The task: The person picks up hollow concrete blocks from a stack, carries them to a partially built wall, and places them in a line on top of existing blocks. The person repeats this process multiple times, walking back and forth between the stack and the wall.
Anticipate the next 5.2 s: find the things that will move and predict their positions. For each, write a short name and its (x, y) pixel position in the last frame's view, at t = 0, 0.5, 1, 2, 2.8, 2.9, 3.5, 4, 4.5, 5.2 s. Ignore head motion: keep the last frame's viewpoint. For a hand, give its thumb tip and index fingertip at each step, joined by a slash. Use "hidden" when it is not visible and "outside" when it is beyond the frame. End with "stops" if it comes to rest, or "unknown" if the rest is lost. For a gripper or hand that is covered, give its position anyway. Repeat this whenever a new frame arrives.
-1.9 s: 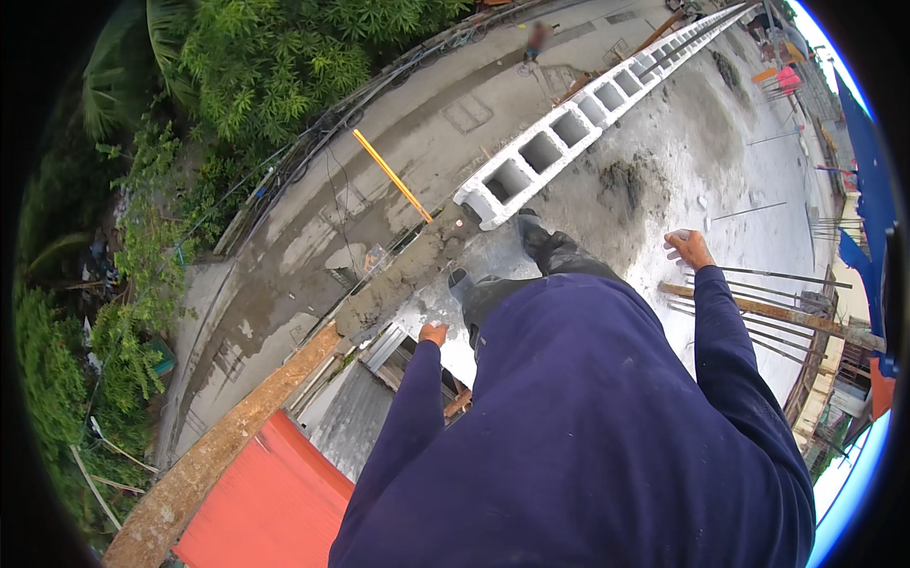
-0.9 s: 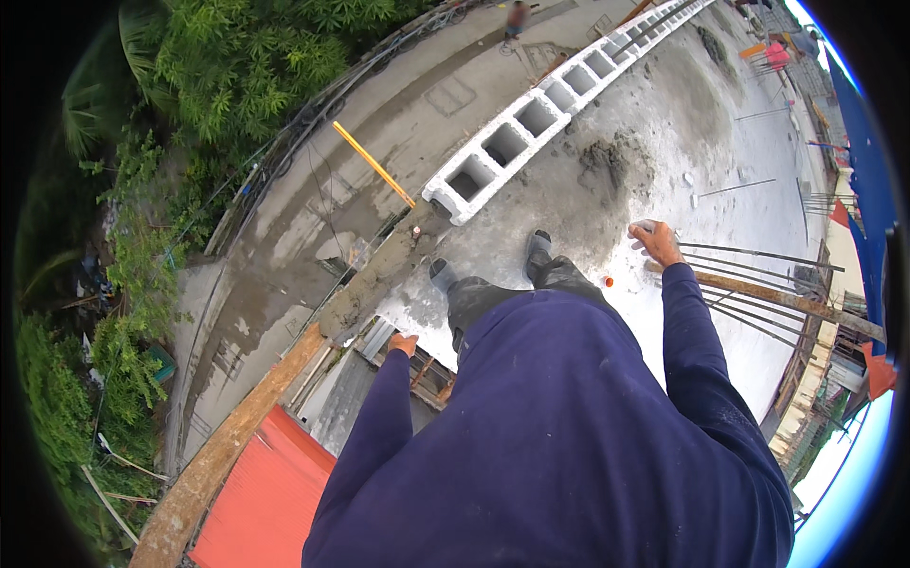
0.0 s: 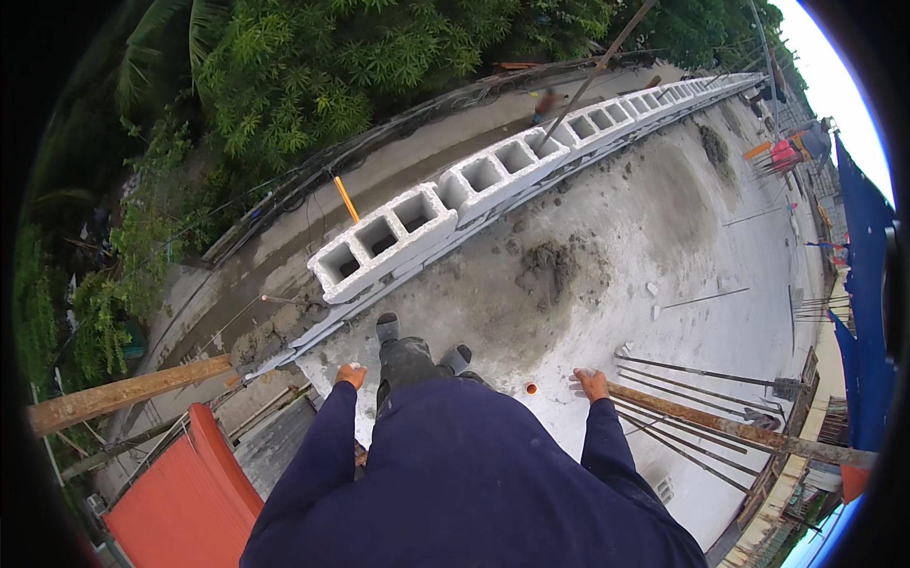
left hand: (366, 368)/(357, 366) (373, 339)/(366, 339) (337, 360)/(332, 366) (325, 321)/(317, 331) (343, 289)/(319, 300) (344, 289)/(319, 299) (342, 302)/(321, 305) stops
right hand: (575, 370)/(574, 374) (562, 362)/(566, 361) (535, 298)/(539, 301) (464, 219)/(473, 218) (438, 221)/(456, 205) stops

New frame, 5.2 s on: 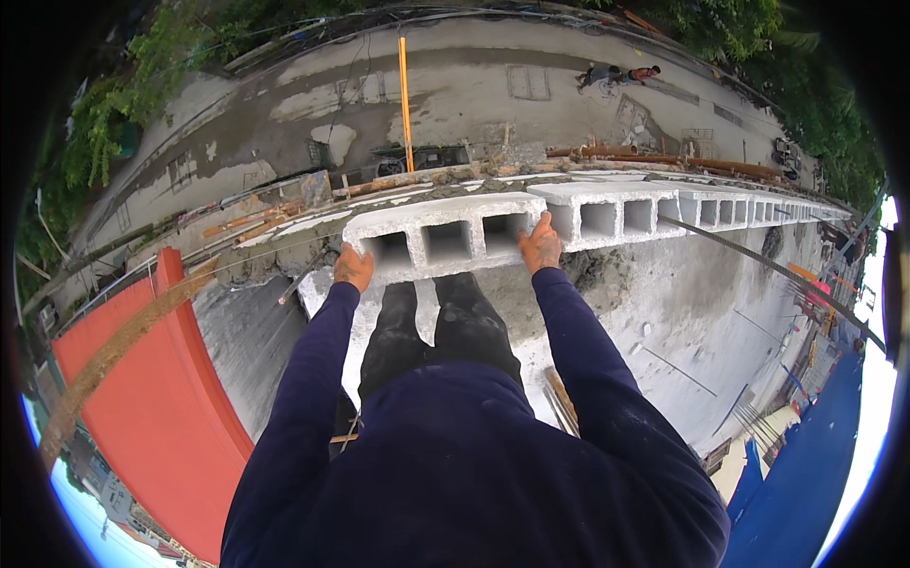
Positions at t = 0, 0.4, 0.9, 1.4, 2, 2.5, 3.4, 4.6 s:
left hand: (369, 254)/(340, 242) (361, 252)/(333, 239) (409, 221)/(390, 189) (417, 232)/(407, 207) (412, 230)/(406, 207) (419, 200)/(417, 191) (406, 165)/(407, 155) (569, 245)/(570, 229)
right hand: (519, 231)/(544, 214) (510, 229)/(532, 218) (508, 227)/(526, 217) (529, 205)/(546, 210) (464, 213)/(471, 231) (518, 397)/(520, 402) (512, 423)/(508, 427) (504, 446)/(491, 443)

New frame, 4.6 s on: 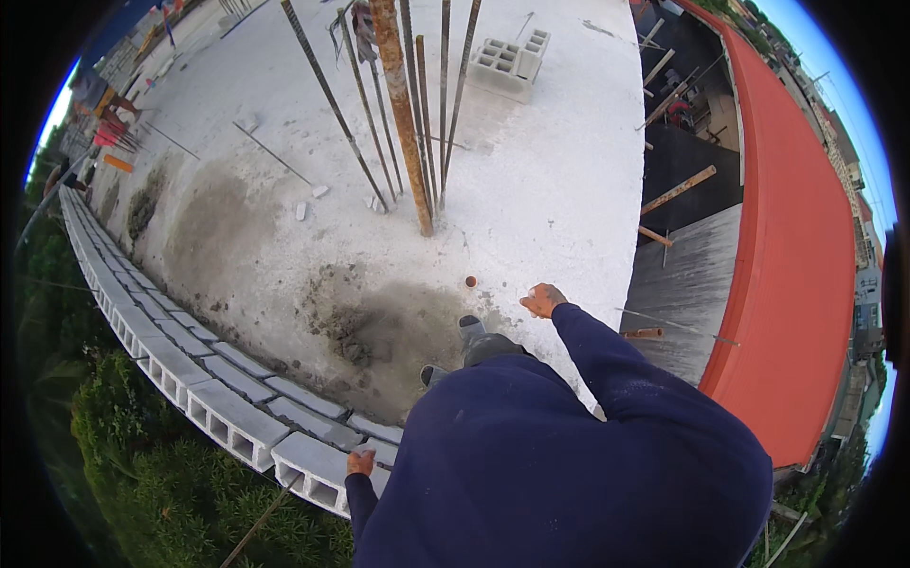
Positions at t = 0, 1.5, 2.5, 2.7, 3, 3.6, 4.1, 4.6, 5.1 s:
hollow concrete block: (532, 55) (532, 55) (537, 64) (538, 61) (551, 61) (565, 149) (597, 275) (620, 426) (618, 543)
left hand: (372, 450)/(366, 453) (517, 88)/(502, 93) (536, 74)/(525, 83) (535, 74)/(524, 81) (561, 81)/(551, 91) (632, 170)/(638, 197) (666, 255)/(668, 270) (681, 406)/(678, 416) (676, 521)/(673, 525)
right hand: (523, 300)/(533, 305) (608, 55)/(607, 59) (546, 52)/(541, 49) (547, 46)/(543, 43) (549, 35)/(546, 32) (524, 109)/(505, 106) (532, 274)/(512, 285) (566, 448)/(542, 451) (562, 567)/outside

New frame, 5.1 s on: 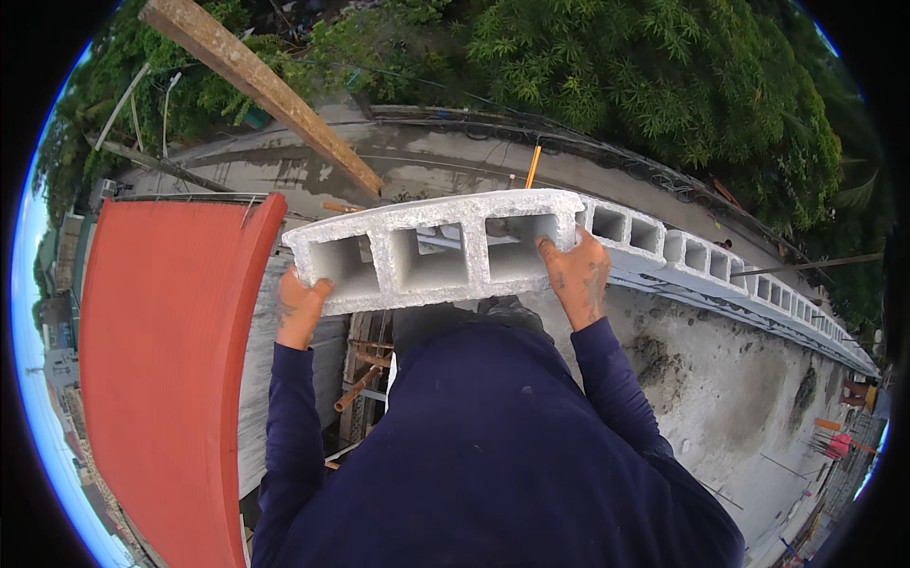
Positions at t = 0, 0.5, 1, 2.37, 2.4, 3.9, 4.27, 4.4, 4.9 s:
hollow concrete block: (431, 251) (372, 152) (382, 164) (418, 171) stops
left hand: (326, 283)/(320, 265) (306, 221)/(306, 207) (330, 211)/(327, 201) (360, 205)/(356, 197) (360, 205)/(357, 197) (366, 210)/(361, 201) (369, 203)/(362, 196) stops
right hand: (544, 240)/(574, 231) (493, 197)/(525, 195) (497, 209)/(522, 213) (489, 224)/(517, 231) (488, 224)/(516, 231) (487, 221)/(513, 225) stops

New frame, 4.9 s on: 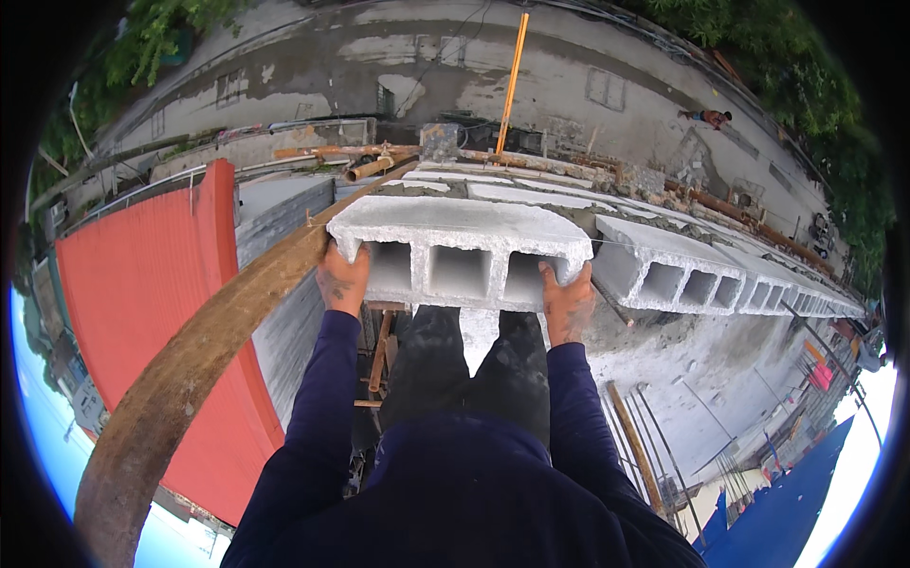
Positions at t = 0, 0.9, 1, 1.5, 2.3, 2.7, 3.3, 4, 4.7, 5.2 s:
hollow concrete block: (461, 256) (467, 252) (468, 252) (465, 254) (467, 256) (471, 253) (470, 254) (467, 253) (462, 240) (467, 233)
left hand: (364, 246)/(345, 234) (369, 260)/(343, 239) (369, 260)/(346, 240) (367, 261)/(348, 241) (366, 264)/(343, 242) (370, 257)/(345, 238) (369, 259)/(348, 237) (365, 260)/(352, 234) (371, 236)/(353, 225) (374, 227)/(349, 223)
right hand: (547, 268)/(585, 264) (482, 273)/(516, 262) (485, 272)/(519, 258) (485, 275)/(518, 259) (488, 273)/(521, 264) (491, 269)/(524, 257) (485, 270)/(517, 267) (486, 271)/(514, 265) (482, 251)/(511, 253) (486, 240)/(518, 240)

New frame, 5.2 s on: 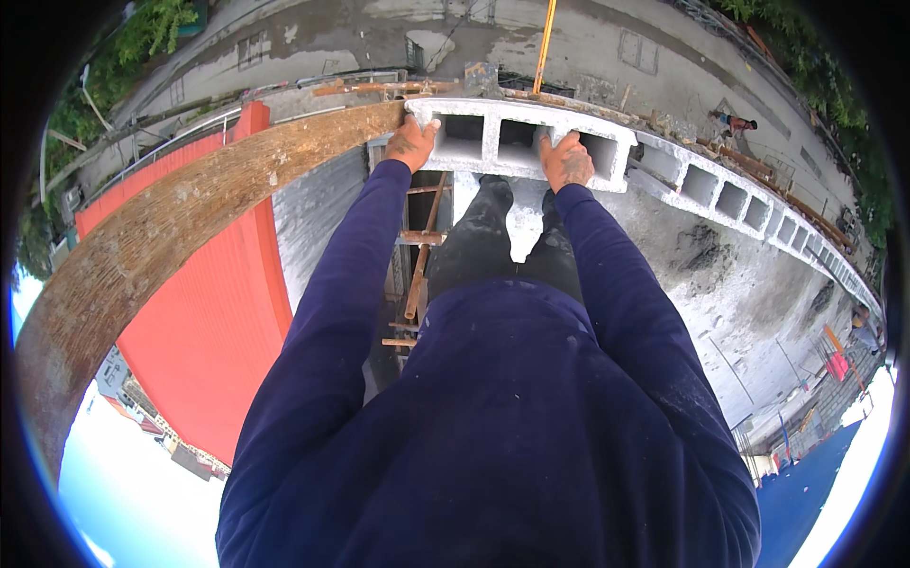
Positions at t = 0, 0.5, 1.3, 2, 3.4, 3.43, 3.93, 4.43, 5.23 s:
right hand: (542, 138)/(570, 142) (537, 139)/(566, 144) (560, 140)/(572, 163) (584, 184)/(615, 162) (590, 186)/(612, 160) (589, 186)/(612, 160) (614, 230)/(628, 212) (641, 338)/(638, 342) (624, 327)/(603, 317)

